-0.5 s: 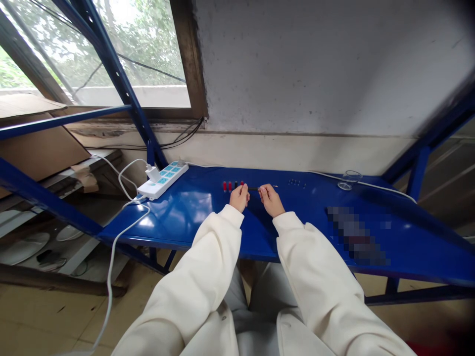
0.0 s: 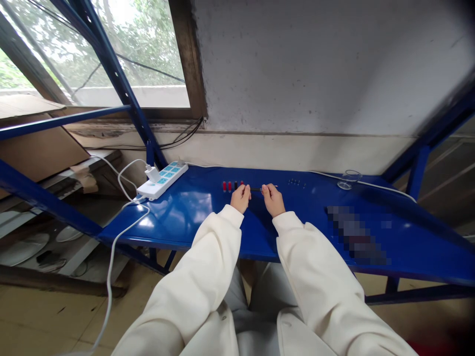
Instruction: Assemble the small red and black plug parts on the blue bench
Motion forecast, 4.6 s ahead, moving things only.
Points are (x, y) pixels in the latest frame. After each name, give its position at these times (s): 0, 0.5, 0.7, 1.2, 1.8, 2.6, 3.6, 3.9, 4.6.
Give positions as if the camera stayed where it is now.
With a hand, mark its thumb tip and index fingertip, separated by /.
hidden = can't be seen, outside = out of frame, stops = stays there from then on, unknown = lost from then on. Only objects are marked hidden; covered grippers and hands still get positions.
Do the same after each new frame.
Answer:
black plug with clear sleeve: (255, 191) (255, 191) (255, 190) (255, 187) (254, 189) (255, 188) (262, 187) (269, 178) (266, 177)
left hand: (249, 186)/(248, 196) (248, 184)/(248, 197) (248, 184)/(247, 196) (248, 184)/(247, 192) (247, 184)/(247, 192) (252, 188)/(252, 193) (250, 188)/(253, 189) (251, 190)/(254, 193) (255, 193)/(258, 198)
right hand: (264, 187)/(263, 194) (264, 187)/(262, 192) (264, 187)/(262, 191) (265, 186)/(264, 191) (265, 186)/(262, 194) (258, 189)/(259, 195) (259, 190)/(261, 192) (267, 181)/(269, 183) (267, 181)/(268, 182)

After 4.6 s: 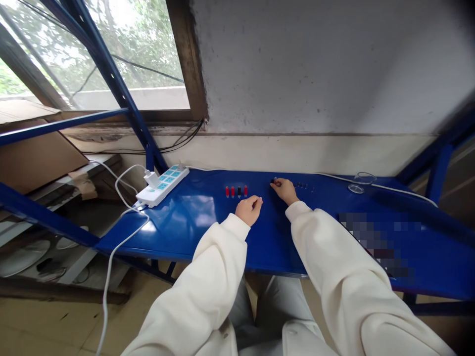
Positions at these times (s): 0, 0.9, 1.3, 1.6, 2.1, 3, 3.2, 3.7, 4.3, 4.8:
red plug with clear sleeve: (246, 190) (246, 190) (246, 190) (246, 190) (246, 192) (258, 192) (261, 195) (262, 196) (260, 195) (255, 199)
left hand: (261, 199)/(263, 204) (260, 199)/(262, 204) (247, 190)/(251, 196) (238, 188)/(243, 194) (238, 187)/(243, 194) (255, 190)/(253, 189) (258, 193)/(256, 191) (258, 193)/(256, 191) (260, 194)/(258, 194) (256, 192)/(254, 193)
right hand: (272, 185)/(273, 186) (275, 189)/(274, 186) (273, 191)/(274, 189) (249, 200)/(250, 195) (245, 197)/(247, 196) (277, 189)/(269, 188) (273, 190)/(266, 198) (271, 190)/(267, 199) (265, 192)/(265, 195) (257, 200)/(256, 202)

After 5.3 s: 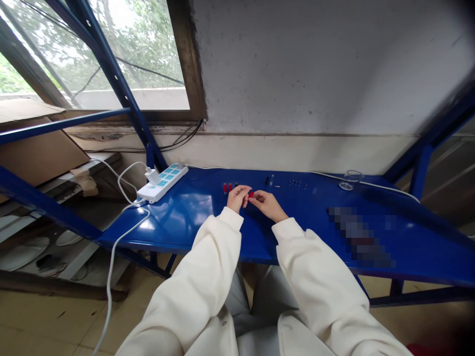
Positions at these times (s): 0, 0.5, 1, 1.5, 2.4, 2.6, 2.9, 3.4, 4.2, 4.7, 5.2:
red plug with clear sleeve: (252, 195) (266, 187) (269, 183) stops
black plug with clear sleeve: (236, 186) (236, 186) (236, 186) (236, 186) (236, 186) (236, 186) (236, 186) (236, 186) (241, 186) (251, 185) (254, 188)
left hand: (249, 187)/(251, 190) (250, 190)/(251, 192) (255, 196)/(256, 198) (256, 197)/(256, 199) (255, 197)/(256, 199) (248, 191)/(250, 193) (227, 183)/(231, 186) (221, 185)/(225, 187) (236, 182)/(230, 178) (245, 183)/(246, 185) (249, 186)/(250, 187)
right hand: (250, 199)/(251, 200) (263, 191)/(266, 194) (269, 187)/(271, 188) (267, 186)/(269, 186) (269, 187)/(273, 189) (268, 188)/(273, 188) (273, 188)/(276, 190) (239, 195)/(241, 191) (242, 190)/(243, 189) (267, 183)/(264, 183) (261, 188)/(260, 196)

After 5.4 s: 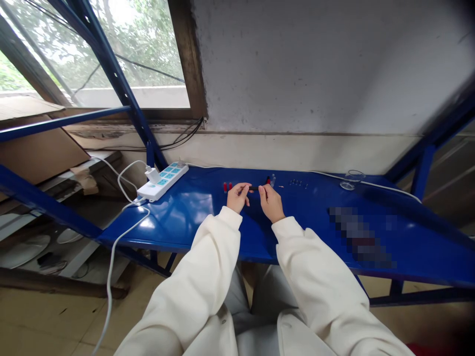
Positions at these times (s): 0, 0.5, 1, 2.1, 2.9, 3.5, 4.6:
black plug with clear sleeve: (255, 188) (253, 187) (253, 188) (259, 183) (251, 193) (262, 189) (267, 186)
left hand: (249, 185)/(250, 186) (247, 184)/(248, 185) (248, 184)/(248, 185) (244, 182)/(245, 186) (245, 182)/(249, 188) (245, 183)/(250, 192) (252, 190)/(254, 199)
right hand: (261, 188)/(260, 194) (261, 189)/(258, 189) (260, 189)/(257, 194) (266, 185)/(262, 190) (250, 199)/(250, 201) (260, 193)/(261, 194) (267, 189)/(270, 191)

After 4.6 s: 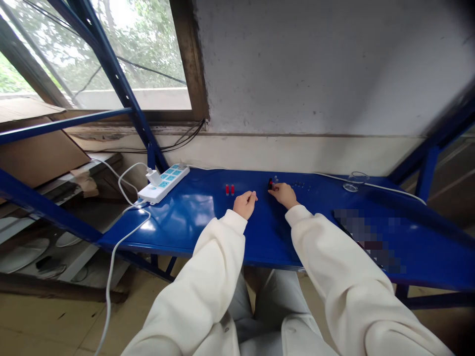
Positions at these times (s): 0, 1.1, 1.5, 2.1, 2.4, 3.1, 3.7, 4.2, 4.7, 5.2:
red plug with clear sleeve: (232, 190) (232, 190) (232, 190) (232, 187) (232, 186) (254, 188) (256, 190) (256, 189) (255, 190) (252, 190)
left hand: (255, 193)/(257, 201) (256, 194)/(258, 203) (245, 192)/(242, 183) (237, 194)/(231, 180) (235, 190)/(235, 188) (251, 187)/(251, 186) (253, 189)/(254, 187) stops
right hand: (269, 191)/(272, 193) (273, 192)/(276, 191) (274, 189)/(277, 189) (257, 195)/(253, 195) (256, 197)/(252, 197) (263, 190)/(260, 190) (264, 191)/(262, 192) (263, 191)/(261, 192) (262, 193)/(261, 191) (259, 194)/(258, 192)

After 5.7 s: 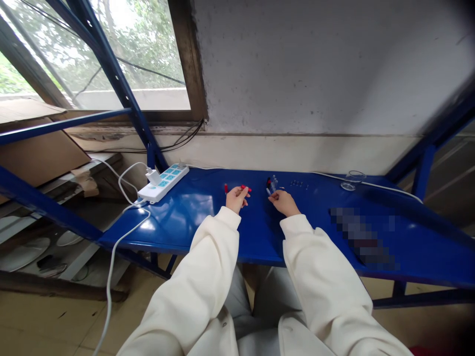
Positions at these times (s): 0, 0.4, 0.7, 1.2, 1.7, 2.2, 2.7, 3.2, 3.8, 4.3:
red plug with clear sleeve: (246, 189) (248, 190) (254, 192) (266, 187) (268, 188) (268, 189) (269, 189) (269, 189) hidden hidden
red plug with clear sleeve: (226, 188) (226, 188) (226, 188) (226, 188) (226, 188) (226, 188) (226, 188) (226, 188) (226, 187) (249, 188)
left hand: (249, 187)/(248, 191) (252, 189)/(250, 193) (258, 193)/(257, 195) (268, 191)/(266, 190) (270, 193)/(268, 192) (270, 193)/(268, 193) (257, 187)/(254, 177) (213, 183)/(211, 183) (230, 180)/(225, 180) (246, 185)/(247, 182)
right hand: (270, 198)/(272, 199) (275, 194)/(276, 196) (274, 192)/(276, 194) (274, 191)/(276, 193) (274, 192)/(275, 193) (273, 193)/(275, 193) (274, 194)/(277, 193) (278, 183)/(284, 189) (266, 189)/(267, 196) (260, 191)/(256, 195)

